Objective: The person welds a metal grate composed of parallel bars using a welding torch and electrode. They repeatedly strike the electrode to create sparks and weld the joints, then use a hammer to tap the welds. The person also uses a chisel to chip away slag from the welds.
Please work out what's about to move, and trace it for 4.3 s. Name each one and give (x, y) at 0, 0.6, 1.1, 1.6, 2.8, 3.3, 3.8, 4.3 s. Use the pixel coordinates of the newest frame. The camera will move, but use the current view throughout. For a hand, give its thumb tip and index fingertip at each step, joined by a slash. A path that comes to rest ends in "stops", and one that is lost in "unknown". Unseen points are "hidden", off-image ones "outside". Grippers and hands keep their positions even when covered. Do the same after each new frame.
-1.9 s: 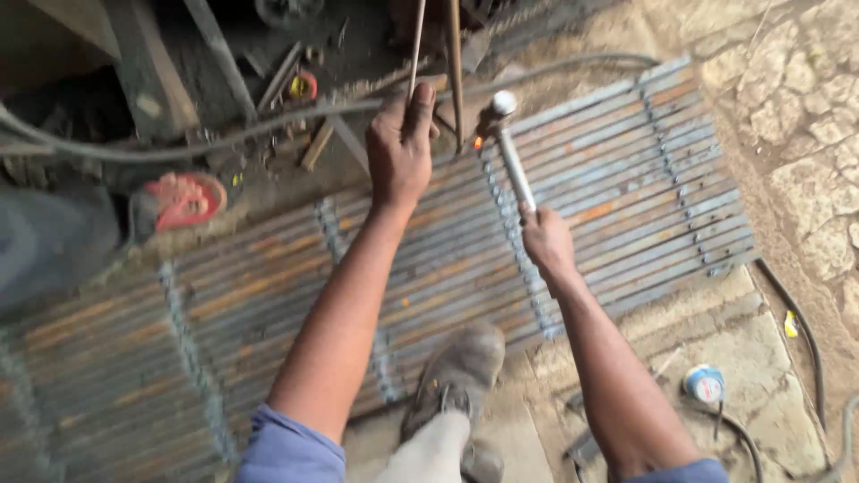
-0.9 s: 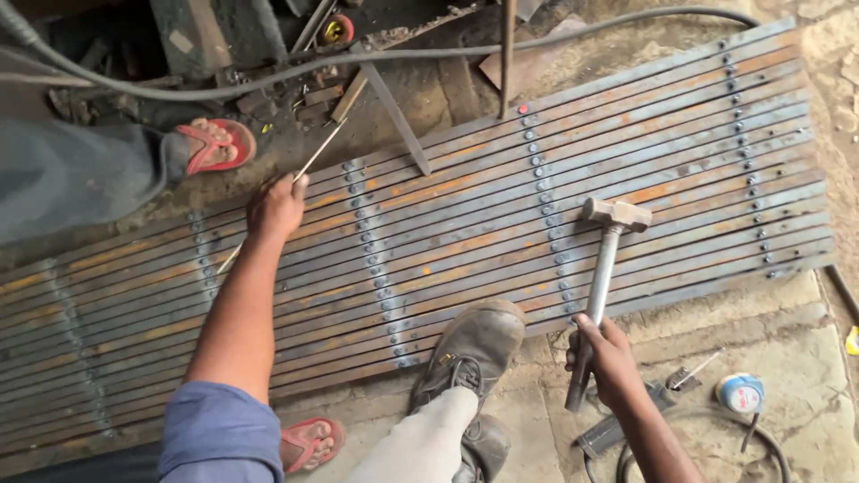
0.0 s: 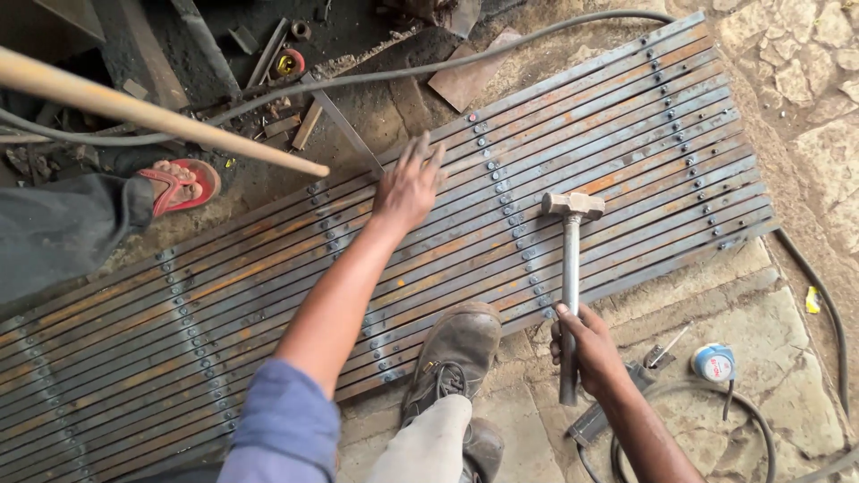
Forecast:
long welding rod: (349, 178) (431, 160) (423, 267) (369, 361) (554, 450) (489, 245) (601, 143) (706, 169)
black electrode holder: (607, 407) (607, 407) (607, 407) (589, 422) outside outside outside (800, 347)
left hand: (441, 172)/(439, 145) (454, 148)/(443, 136) (448, 257)/(442, 247) (378, 372)/(384, 352) (590, 456)/(589, 429) (508, 242)/(509, 229) (620, 139)/(618, 132) (737, 172)/(740, 157)
right hand: (559, 308)/(553, 311) (562, 298)/(557, 298) (551, 357)/(544, 330) (592, 419)/(611, 429) outside outside outside (779, 371)/(818, 364)

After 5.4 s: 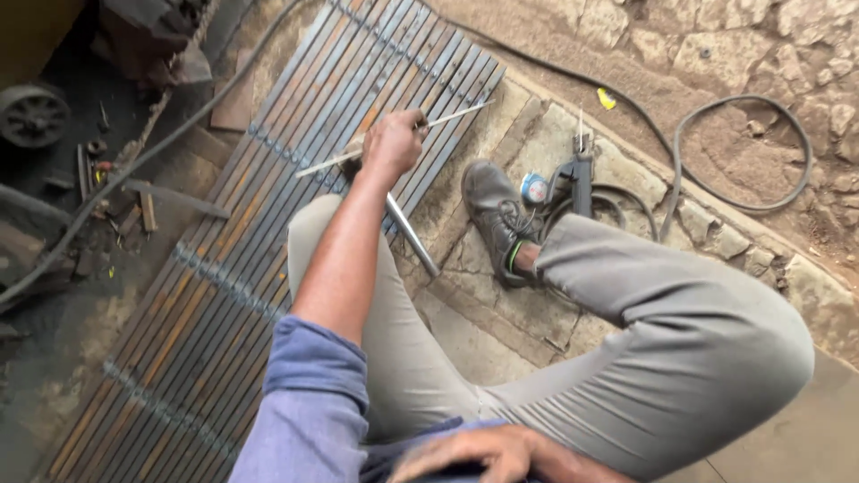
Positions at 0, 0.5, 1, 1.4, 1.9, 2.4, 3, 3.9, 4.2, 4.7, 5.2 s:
long welding rod: (395, 138) (383, 142) (371, 146) (362, 150) (371, 126) (398, 116) (507, 118) (477, 127) (465, 110) (476, 109) (447, 103)
black electrode holder: (580, 181) (580, 181) (580, 181) (580, 181) (593, 199) (613, 155) (553, 142) (545, 155) (542, 159) (549, 154) (548, 145)
right hand: outside/(400, 474) (522, 458)/(434, 426) (514, 457)/(436, 426) (649, 344)/(589, 313) (587, 192)/(609, 181) (632, 139)/(605, 140) (561, 140)/(563, 117) (559, 153)/(542, 135) (549, 176)/(551, 140) (553, 169)/(554, 136) (544, 158)/(553, 124)

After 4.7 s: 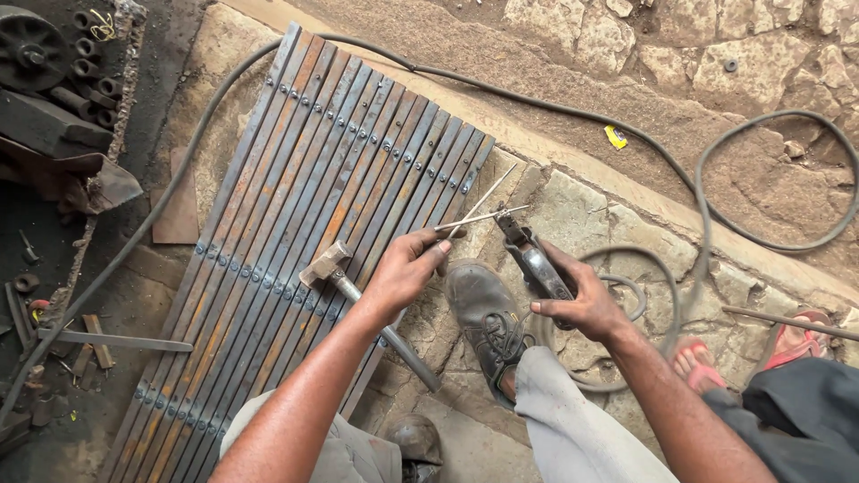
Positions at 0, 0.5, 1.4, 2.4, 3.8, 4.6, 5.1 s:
long welding rod: (436, 248) (397, 254) (386, 229) (378, 281) (350, 315) (350, 324) (349, 326)
black electrode holder: (536, 266) (533, 262) (515, 278) (522, 269) (506, 260) (510, 249) (507, 248)
left hand: (448, 246)/(453, 253) (436, 230)/(419, 240) (444, 235)/(432, 211) (428, 269)/(430, 263) (375, 297)/(380, 269) stops
right hand: (538, 311)/(539, 245) (525, 307)/(535, 237) (513, 311)/(520, 252) (497, 320)/(528, 240) (491, 304)/(515, 228) (496, 291)/(525, 216) (496, 290)/(522, 215)

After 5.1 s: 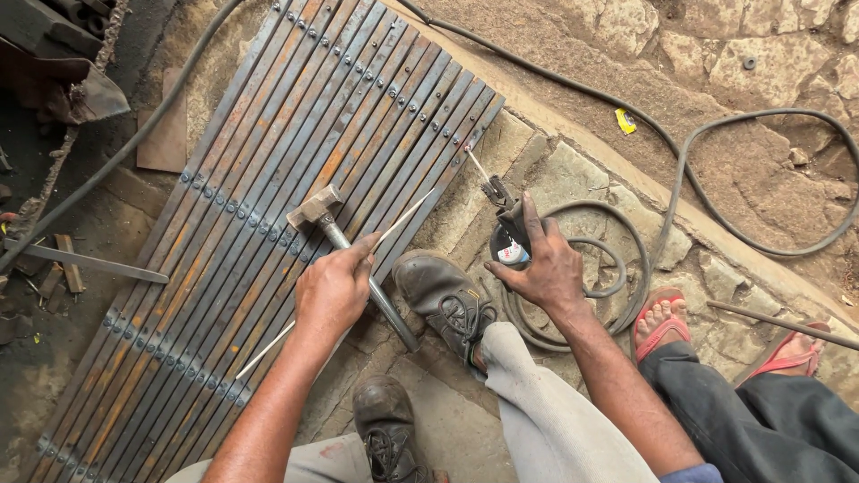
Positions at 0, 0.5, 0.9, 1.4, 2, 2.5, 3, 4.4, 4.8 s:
steel-handled hammer: (352, 258) (352, 258) (352, 258) (353, 260) (467, 214) (697, 248) (760, 261) (586, 169) (539, 243)
long welding rod: (336, 284) (336, 284) (335, 287) (351, 250) (349, 221) (347, 182) (318, 185) (365, 219) (471, 241)
black electrode holder: (513, 225) (511, 227) (513, 228) (524, 227) (581, 262) stops
left hand: (370, 259)/(377, 235) (372, 261)/(378, 237) (369, 260)/(369, 240) (382, 258)/(340, 254) (476, 217)/(463, 204) (315, 162)/(354, 177) (309, 184)/(354, 197) (372, 202)/(390, 219) (509, 240)/(515, 230)
right hand: (490, 269)/(530, 195) (491, 270)/(529, 196) (490, 270)/(530, 195) (503, 262)/(550, 198) (492, 247)/(472, 249) (558, 221)/(561, 211) (576, 236)/(572, 216) (543, 212)/(539, 215) (546, 278)/(548, 298)

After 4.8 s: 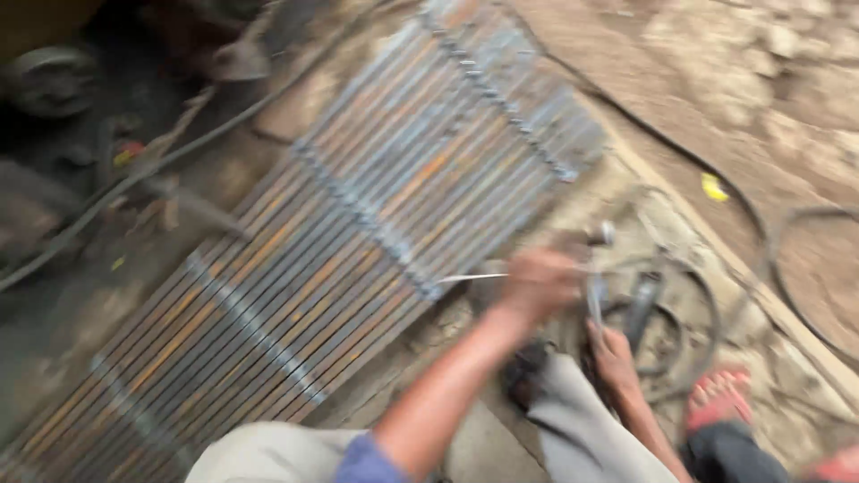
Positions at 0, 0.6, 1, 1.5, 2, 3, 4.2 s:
steel-handled hammer: (595, 288) (524, 303) (557, 310) stops
long welding rod: (530, 274) (585, 302) (581, 306) (581, 295) (717, 360) (423, 276) (405, 276)
black electrode holder: (642, 306) (642, 306) (642, 306) (642, 306) (658, 313) (635, 312) (596, 255)
blue tape measure: (577, 288) (577, 288) (585, 282) (627, 309) (769, 359) (759, 344) (759, 344)
left hand: (569, 279)/(576, 272) (609, 309)/(636, 297) (600, 307)/(618, 290) (595, 321)/(619, 294) (757, 389)/(761, 344) (445, 257)/(452, 240) (438, 257)/(450, 237)
right hand: (587, 325)/(585, 346) (568, 342)/(574, 352) (613, 356)/(608, 360) (740, 366)/(718, 358) (640, 333)/(658, 326) (624, 306)/(637, 289) (557, 301)/(606, 236)

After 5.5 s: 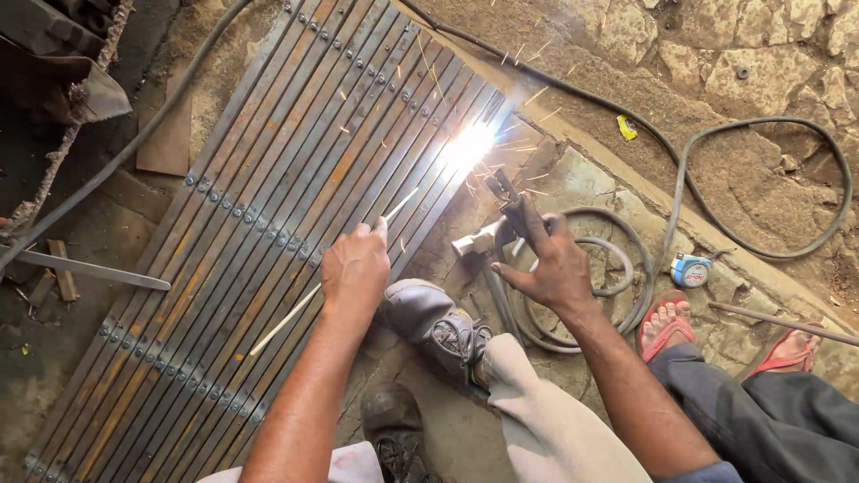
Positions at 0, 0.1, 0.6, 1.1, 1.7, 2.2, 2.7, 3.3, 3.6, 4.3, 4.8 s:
steel-handled hammer: (494, 284) (494, 284) (494, 284) (494, 284) (530, 268) (509, 186) (516, 175) (528, 157) (507, 183) (473, 254) (473, 254)
long welding rod: (336, 271) (335, 271) (335, 273) (335, 273) (339, 267) (345, 268) (348, 267) (349, 267) (347, 266) (340, 270) (332, 252)
black electrode holder: (519, 215) (519, 215) (517, 214) (563, 220) (593, 247) (593, 247) (593, 247) (593, 247) (593, 247) (599, 244) (588, 247)
left hand: (373, 242)/(378, 221) (372, 242)/(377, 220) (372, 244)/(377, 222) (371, 243)/(378, 220) (376, 239)/(380, 219) (382, 232)/(383, 224) (387, 225)/(382, 238) (387, 233)/(387, 242) (389, 232)/(388, 242) (384, 230)/(380, 242) (368, 219)/(381, 208)
right hand: (496, 271)/(527, 194) (496, 271)/(528, 192) (494, 270)/(524, 193) (524, 251)/(581, 199) (525, 260)/(524, 254) (514, 192)/(520, 198) (510, 184)/(518, 199) (524, 180)/(518, 195) (506, 189)/(511, 206) (549, 244)/(568, 227) (575, 268)/(601, 239)

